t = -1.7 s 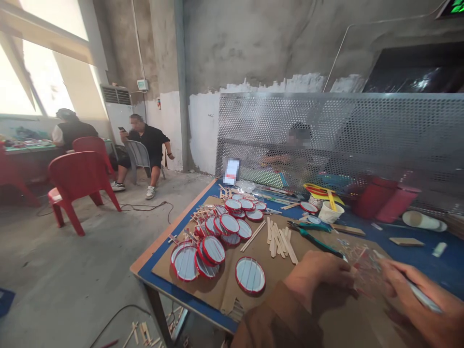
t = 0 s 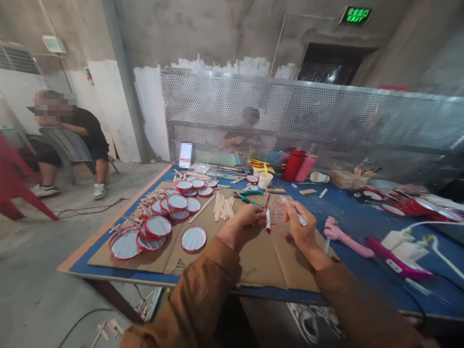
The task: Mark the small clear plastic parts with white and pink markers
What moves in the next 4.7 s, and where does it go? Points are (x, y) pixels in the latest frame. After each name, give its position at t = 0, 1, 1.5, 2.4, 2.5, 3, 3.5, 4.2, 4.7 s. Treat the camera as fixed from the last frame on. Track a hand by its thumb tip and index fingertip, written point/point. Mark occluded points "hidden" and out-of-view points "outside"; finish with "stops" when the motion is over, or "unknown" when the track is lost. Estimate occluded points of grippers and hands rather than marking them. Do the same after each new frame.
white marker pen: (299, 217) (285, 222) stops
right hand: (289, 205)/(281, 205) (275, 212)/(272, 213) stops

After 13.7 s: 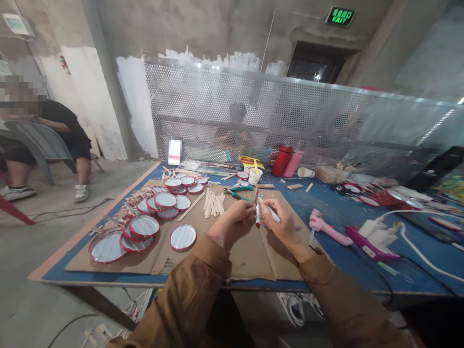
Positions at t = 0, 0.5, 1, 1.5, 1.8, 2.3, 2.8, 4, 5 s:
white marker pen: (273, 214) (273, 213) (274, 213) (273, 213) (273, 213) (272, 214) (272, 214) (275, 215) (252, 215)
left hand: (261, 212)/(255, 218) (259, 212)/(255, 219) (260, 214)/(255, 220) (261, 213)/(255, 219) (261, 213)/(256, 219) (260, 213)/(256, 218) (260, 212)/(255, 218) (256, 212)/(252, 218) (253, 222)/(254, 220)
right hand: (264, 207)/(263, 206) (265, 206)/(263, 206) (267, 206)/(264, 206) (265, 206)/(263, 206) (264, 206)/(262, 206) (264, 207)/(262, 207) (263, 207)/(261, 207) (264, 207)/(261, 206) (243, 222)/(238, 220)

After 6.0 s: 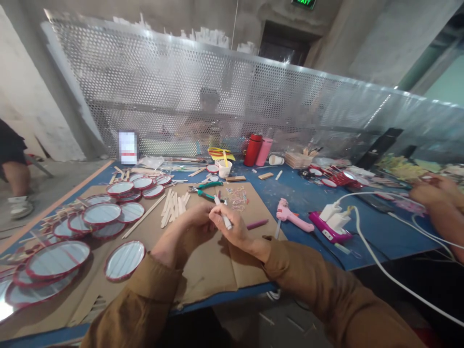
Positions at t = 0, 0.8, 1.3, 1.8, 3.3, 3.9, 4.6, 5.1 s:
white marker pen: (223, 213) (234, 203) (245, 198) (241, 214) hidden (239, 209) (236, 213) (234, 215)
small red and white piece with stick: (220, 200) (223, 213) stops
left hand: (214, 223)/(214, 225) (221, 216)/(218, 224) (220, 215)/(216, 223) stops
right hand: (212, 215)/(211, 220) (223, 197)/(225, 204) (236, 191)/(234, 196) (228, 207)/(219, 210) unknown

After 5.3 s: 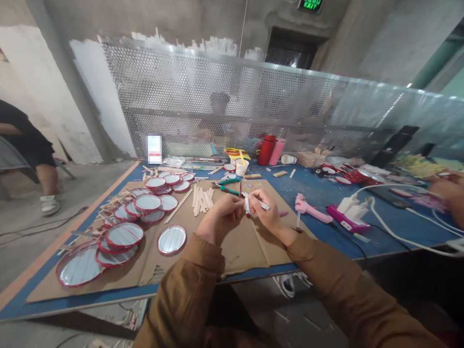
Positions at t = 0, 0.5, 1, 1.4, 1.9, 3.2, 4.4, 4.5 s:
white marker pen: (262, 204) (262, 204) (261, 203) (260, 203) (262, 203) (262, 204) (266, 202) (269, 197)
right hand: (251, 196)/(251, 202) (251, 197)/(250, 200) (251, 197)/(250, 200) (251, 196)/(250, 201) (252, 196)/(251, 200) (251, 197)/(250, 200) (254, 194)/(253, 199) (261, 190)/(260, 194)

